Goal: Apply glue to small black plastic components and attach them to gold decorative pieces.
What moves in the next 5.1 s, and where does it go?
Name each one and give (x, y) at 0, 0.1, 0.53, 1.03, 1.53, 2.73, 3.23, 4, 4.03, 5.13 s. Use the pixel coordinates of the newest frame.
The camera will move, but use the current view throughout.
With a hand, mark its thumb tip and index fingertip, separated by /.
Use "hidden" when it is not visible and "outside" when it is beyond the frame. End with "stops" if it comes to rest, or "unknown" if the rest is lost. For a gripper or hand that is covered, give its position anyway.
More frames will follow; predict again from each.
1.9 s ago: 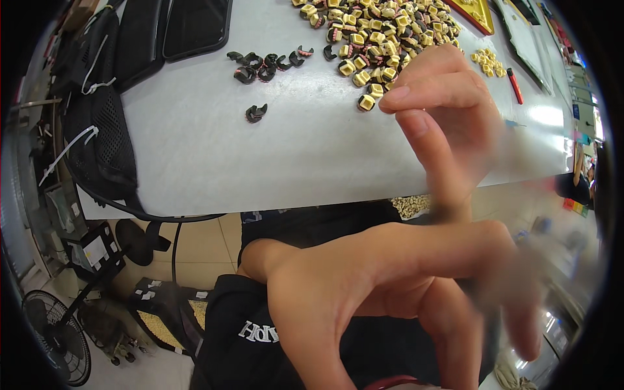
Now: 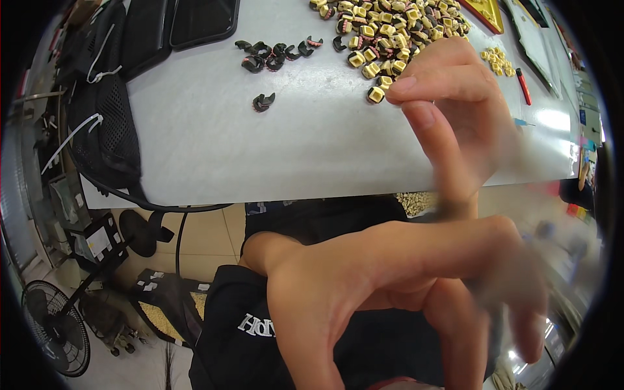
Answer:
crumpled white tissue: hidden hidden hidden hidden hidden (403, 388) (405, 387) (410, 377) (410, 377) (407, 366)
right hand: (409, 104)/(400, 87) (406, 105)/(398, 87) (404, 105)/(395, 88) (402, 108)/(392, 91) (398, 105)/(391, 87) (397, 114)/(395, 100) (395, 111)/(391, 94) (398, 114)/(398, 105) (397, 114)/(398, 105) (394, 119)/(386, 100)

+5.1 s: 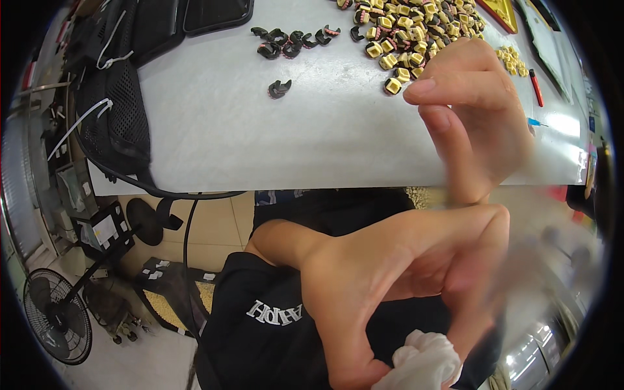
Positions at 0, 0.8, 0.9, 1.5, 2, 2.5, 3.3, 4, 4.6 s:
crumpled white tissue: (421, 362) (422, 365) (418, 363) (412, 371) (435, 237) (425, 176) (400, 83) hidden hidden
left hand: outside/(416, 289) (336, 389)/(462, 331) (341, 388)/(455, 328) outside/(451, 341) (376, 326)/(413, 137) (381, 215)/(411, 90) (394, 105)/(371, 114) (203, 258)/(191, 241) (216, 206)/(209, 181)
right hand: (416, 109)/(410, 90) (417, 107)/(422, 94) (410, 109)/(415, 97) (417, 112)/(423, 96) (425, 100)/(431, 82) (487, 117)/(472, 80) (391, 123)/(421, 57) unknown

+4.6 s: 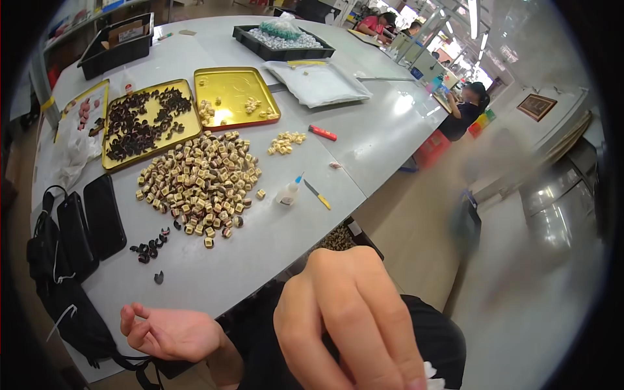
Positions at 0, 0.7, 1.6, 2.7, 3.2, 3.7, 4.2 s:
crumpled white tissue: (432, 377) (394, 362) (415, 307) (347, 311) (297, 309) (339, 317) (342, 305)
left hand: (153, 334)/(145, 323) (156, 310)/(148, 297) (149, 307)/(143, 296) stops
right hand: (434, 388)/outside (389, 378)/(382, 378) (407, 324)/(407, 345) (358, 296)/(358, 343) (334, 302)/(360, 325) (335, 308)/(347, 312) (336, 287)/(346, 297)

